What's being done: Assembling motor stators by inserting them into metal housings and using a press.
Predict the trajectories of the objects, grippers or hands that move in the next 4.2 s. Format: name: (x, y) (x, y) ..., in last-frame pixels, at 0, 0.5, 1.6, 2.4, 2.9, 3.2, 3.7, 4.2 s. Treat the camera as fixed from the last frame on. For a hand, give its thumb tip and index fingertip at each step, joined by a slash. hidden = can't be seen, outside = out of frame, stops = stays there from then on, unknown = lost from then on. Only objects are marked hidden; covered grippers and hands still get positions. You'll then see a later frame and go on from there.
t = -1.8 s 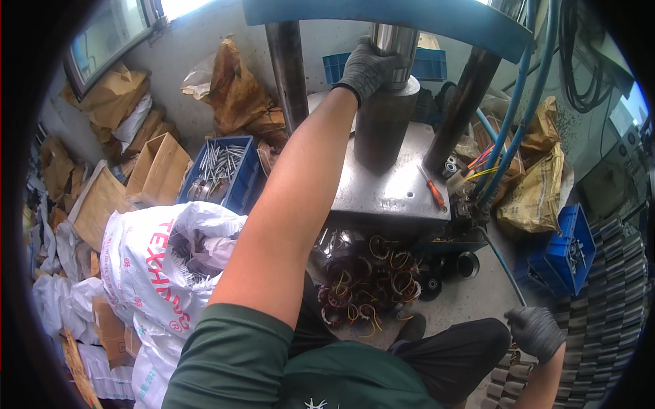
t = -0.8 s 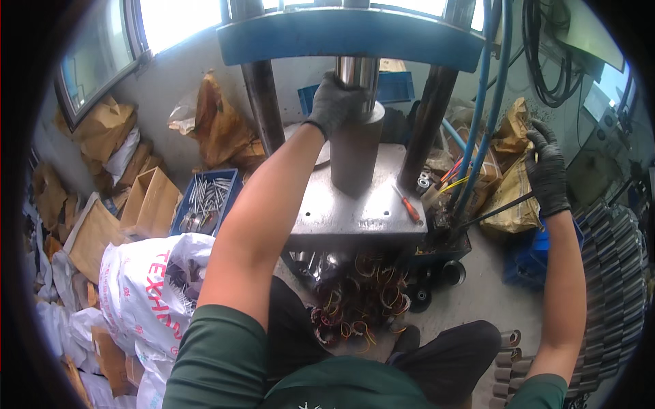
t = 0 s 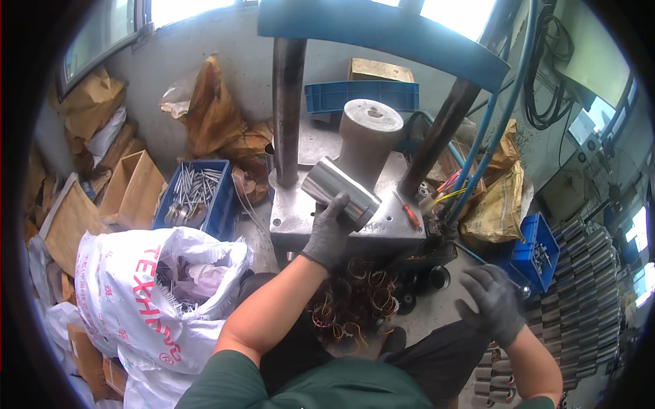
shiny steel motor housing with stator: (340, 193) (309, 191) (316, 174) (474, 316) (478, 343) (504, 358) (513, 361) (516, 347)
left hand: (346, 197)/(342, 183) (349, 193)/(341, 180) (352, 186)/(346, 167) (361, 292)/(371, 281) (333, 293)/(328, 288) (341, 304)/(335, 292) (347, 309)/(346, 300) (360, 295)/(361, 282)
right hand: (463, 301)/(465, 277) (372, 205)/(358, 200) (383, 130)/(400, 113) (460, 317)/(455, 313) (470, 342)/(467, 343) (499, 358)/(495, 359) (510, 358)/(507, 360) (464, 291)/(463, 297)

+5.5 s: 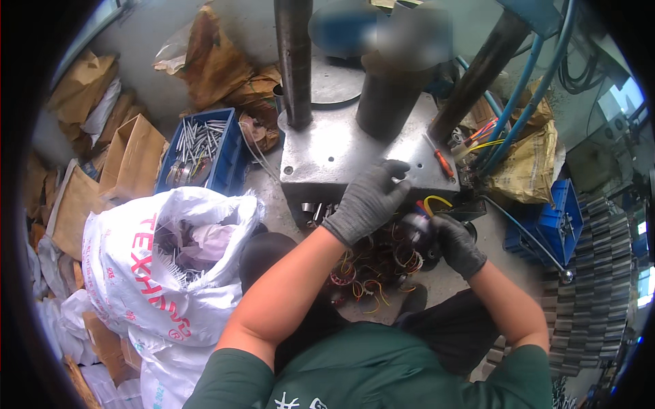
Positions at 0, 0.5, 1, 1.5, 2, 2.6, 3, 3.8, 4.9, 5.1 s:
stator with red coils and wires: (420, 229) (444, 204) (429, 198) (442, 203) (460, 197) (451, 216) (449, 213) (435, 215) (416, 195) (405, 190)
left hand: (405, 185)/(402, 168) (428, 208)/(429, 190) (414, 199)/(421, 183) (429, 225)/(432, 209) (419, 210)/(421, 202) (433, 239)/(448, 201) (427, 233)/(448, 212) (432, 227)/(427, 195) (427, 225)/(409, 165) (416, 221)/(393, 162)
right hand: (428, 223)/(418, 216) (473, 197)/(448, 189) (456, 209)/(455, 189) (444, 218)/(450, 178) (485, 193)/(458, 177) (470, 206)/(449, 196) (472, 203)/(449, 190) (445, 225)/(442, 187) (444, 167)/(442, 157) (436, 170)/(444, 154)

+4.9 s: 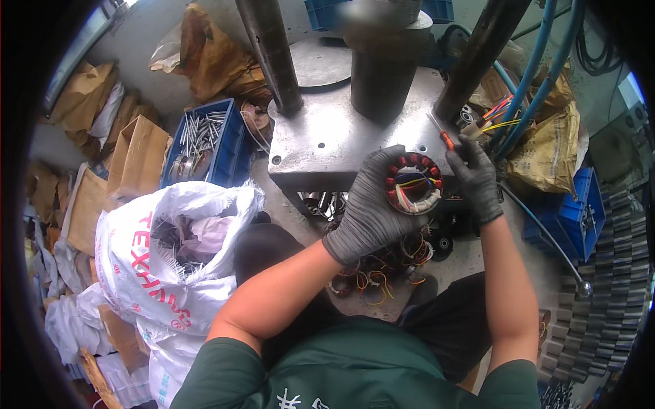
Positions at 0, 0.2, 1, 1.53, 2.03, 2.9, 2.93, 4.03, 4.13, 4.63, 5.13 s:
stator with red coils and wires: (413, 184) (401, 178) (391, 174) (401, 186) (400, 186) (399, 184) stops
orange-handled screwdriver: (445, 137) (446, 141) (514, 181) (501, 190) (501, 189) (500, 191) (499, 190) (495, 197) (497, 195) (480, 213) (480, 209)
left hand: (427, 219)/(404, 149) (415, 214)/(386, 147) (409, 211)/(375, 138) (417, 223)/(388, 146) (418, 222)/(388, 145) (419, 224)/(386, 144) (418, 224)/(386, 144) (415, 220)/(388, 145) (415, 218)/(389, 145) (408, 208)/(392, 146) (402, 203)/(389, 147)
right hand: (452, 151)/(451, 139) (446, 154)/(455, 136) (537, 195)/(524, 171) (512, 204)/(504, 179) (518, 197)/(506, 179) (519, 192)/(500, 180) (519, 192)/(500, 180) (517, 196)/(496, 182) (518, 197)/(502, 181) (468, 236)/(483, 213) (462, 233)/(484, 210)

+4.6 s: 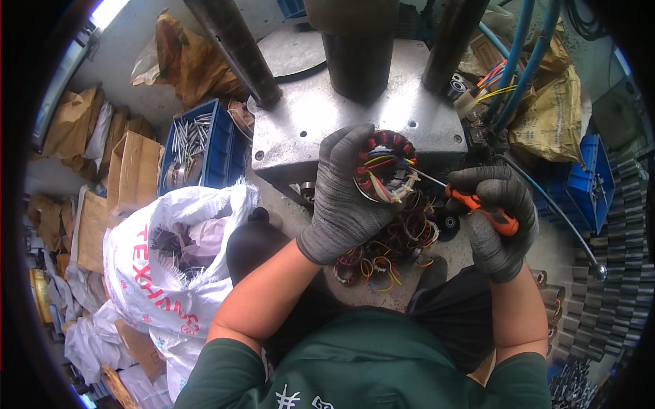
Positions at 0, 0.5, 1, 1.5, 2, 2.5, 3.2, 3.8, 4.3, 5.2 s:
stator with red coils and wires: (385, 167) (379, 165) (378, 164) (377, 165) (379, 166) (381, 167) (377, 166) (355, 138) outside outside
orange-handled screwdriver: (466, 198) (475, 192) (457, 193) (461, 190) (468, 184) (457, 189) (460, 183) (436, 114) (431, 120) (435, 125)
right hand: (465, 220)/(479, 193) (458, 216)/(481, 190) (452, 214)/(467, 189) (473, 210)/(483, 178) (500, 188)/(493, 159) (466, 201)/(477, 173) (454, 189)/(465, 172) (432, 145)/(429, 131) (430, 135)/(428, 123) (422, 161)/(428, 141)

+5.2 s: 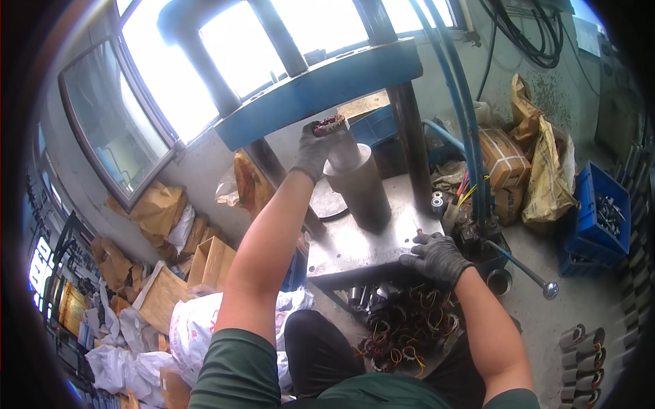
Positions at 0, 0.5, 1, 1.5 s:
left hand: (346, 133)/(328, 121) (309, 155)/(297, 150) (314, 340)/(319, 338) (329, 323)/(319, 323)
right hand: (405, 262)/(415, 249) (423, 272)/(423, 262) (492, 283)/(483, 264) (575, 269)/(580, 243)

